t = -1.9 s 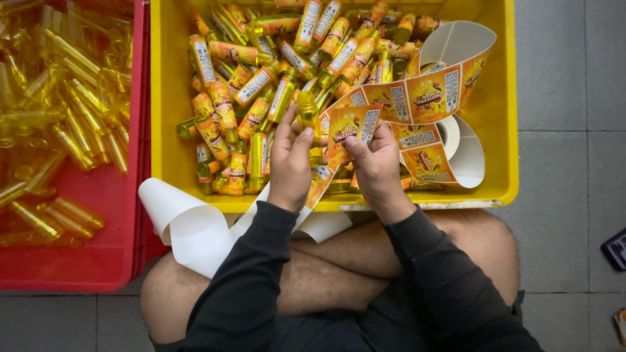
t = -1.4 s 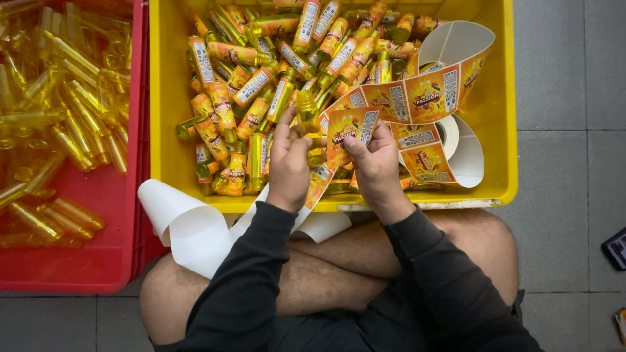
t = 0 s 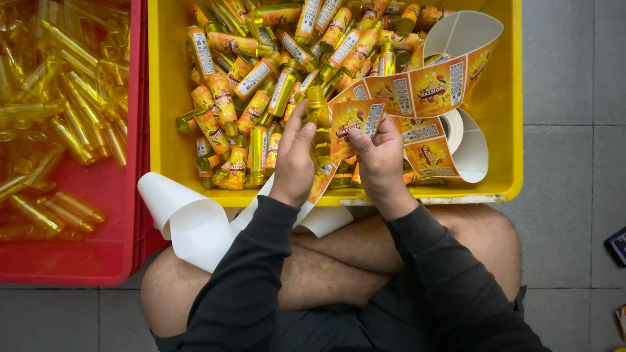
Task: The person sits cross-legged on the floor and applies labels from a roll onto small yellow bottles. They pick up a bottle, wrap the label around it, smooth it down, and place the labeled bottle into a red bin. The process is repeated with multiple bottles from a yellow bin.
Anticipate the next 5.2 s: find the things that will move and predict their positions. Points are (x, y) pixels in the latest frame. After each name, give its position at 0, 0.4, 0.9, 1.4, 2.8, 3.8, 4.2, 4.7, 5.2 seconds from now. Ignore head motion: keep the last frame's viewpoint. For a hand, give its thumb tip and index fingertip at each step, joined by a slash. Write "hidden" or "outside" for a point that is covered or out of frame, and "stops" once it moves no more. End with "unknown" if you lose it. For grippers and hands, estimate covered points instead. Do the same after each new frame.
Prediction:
small yellow bottle: (319, 124) (321, 126) (318, 125) (317, 125) (324, 126) (315, 125) (308, 127) (298, 123) (298, 123)
orange Passion label: (355, 127) (354, 128) (344, 130) (342, 131) (343, 129) (334, 127) (328, 131) (322, 128) (323, 128)
left hand: (308, 127)/(307, 99) (312, 129)/(312, 101) (310, 128)/(310, 99) (305, 128)/(305, 101) (336, 139)/(318, 95) (324, 128)/(328, 106) (314, 119)/(325, 108) (301, 113)/(315, 102) (302, 112)/(316, 101)
right hand: (353, 129)/(361, 119) (348, 133)/(359, 120) (336, 134)/(350, 123) (334, 135)/(346, 122) (340, 135)/(348, 124) (349, 130)/(347, 126) stops

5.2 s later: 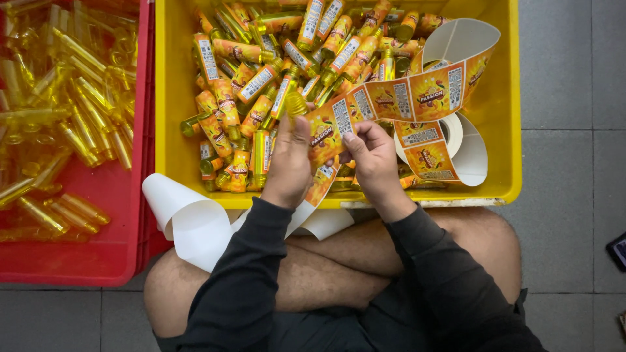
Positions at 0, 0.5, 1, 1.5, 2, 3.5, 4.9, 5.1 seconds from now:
left hand: (305, 116)/(319, 105) (303, 117)/(314, 120) (303, 120)/(311, 124) (315, 125)/(313, 114) (328, 137)/(315, 104) (292, 123)/(310, 108) (306, 122)/(319, 110) (316, 124)/(320, 115)

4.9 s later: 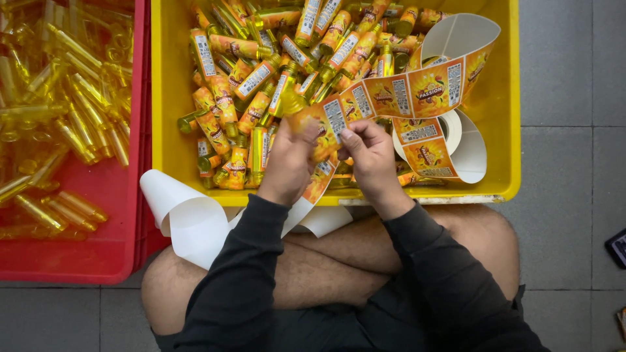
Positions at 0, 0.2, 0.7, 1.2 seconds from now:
small yellow bottle: (301, 125) (303, 123) (295, 132) (292, 136)
orange Passion label: (317, 130) (317, 128) (308, 138) (306, 142)
left hand: (305, 119)/(319, 107) (316, 121)/(320, 112) (310, 124)/(313, 118) (303, 120)/(306, 121)
right hand: (345, 131)/(343, 135) (345, 132)/(343, 136) (333, 143)/(334, 145) (329, 147)/(330, 151)

